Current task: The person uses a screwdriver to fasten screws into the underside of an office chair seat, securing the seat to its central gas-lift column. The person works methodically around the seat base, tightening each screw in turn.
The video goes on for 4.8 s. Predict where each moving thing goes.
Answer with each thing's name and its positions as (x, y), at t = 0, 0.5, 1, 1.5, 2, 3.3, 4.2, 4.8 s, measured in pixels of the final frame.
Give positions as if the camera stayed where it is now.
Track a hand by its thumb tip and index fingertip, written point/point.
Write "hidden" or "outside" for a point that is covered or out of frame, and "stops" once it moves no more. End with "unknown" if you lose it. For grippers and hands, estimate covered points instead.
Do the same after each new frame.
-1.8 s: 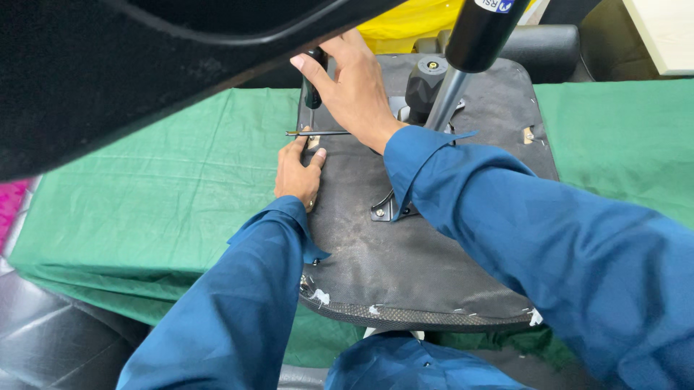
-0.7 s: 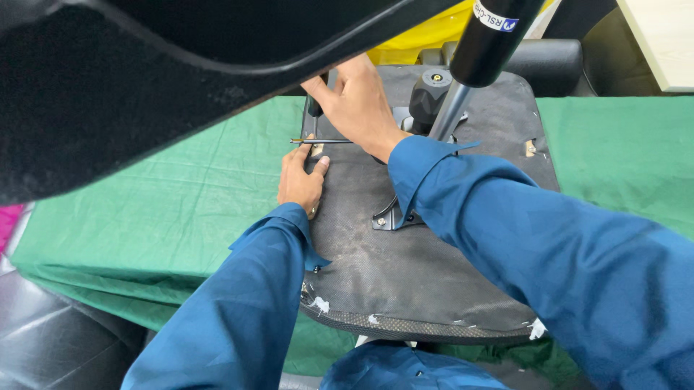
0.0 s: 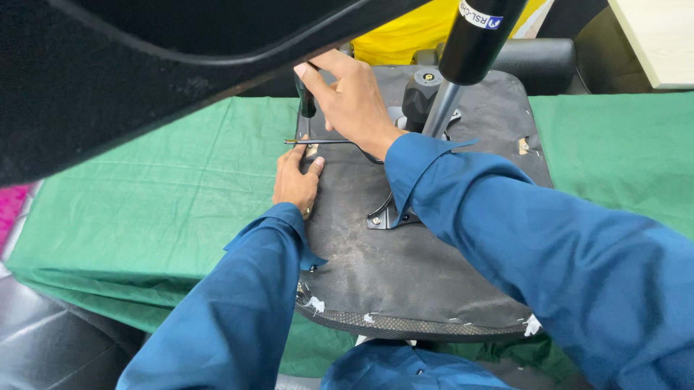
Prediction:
right hand: (304, 73)/(301, 65) (303, 70)/(301, 61) (296, 78)/(299, 64) (296, 80)/(298, 60) (304, 78)/(325, 95) (306, 69)/(322, 77) (306, 71)/(318, 71) (316, 69)/(319, 90)

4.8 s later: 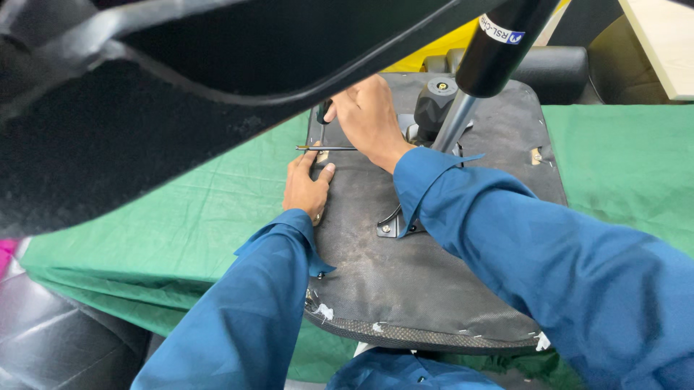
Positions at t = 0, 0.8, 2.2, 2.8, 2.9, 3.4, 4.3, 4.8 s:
right hand: (328, 81)/(330, 101) (317, 88)/(330, 93) (324, 83)/(325, 78) (327, 78)/(327, 70) (334, 79)/(331, 74) (337, 78)/(331, 77) (336, 82)/(333, 98) (330, 81)/(330, 76)

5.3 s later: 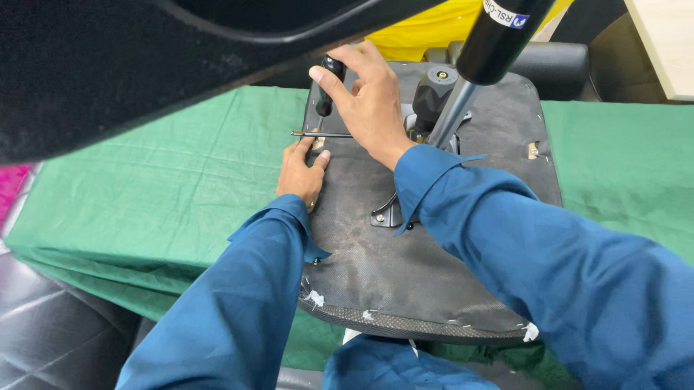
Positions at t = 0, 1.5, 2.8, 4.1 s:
black-handled screwdriver: (324, 103) (320, 105) (543, 180) (559, 175)
left hand: (326, 154)/(312, 133) (324, 155)/(310, 136) (321, 159)/(287, 148) (364, 200)/(333, 160)
right hand: (320, 71)/(326, 57) (322, 79)/(325, 57) (624, 187)/(615, 179) (466, 191)/(485, 161)

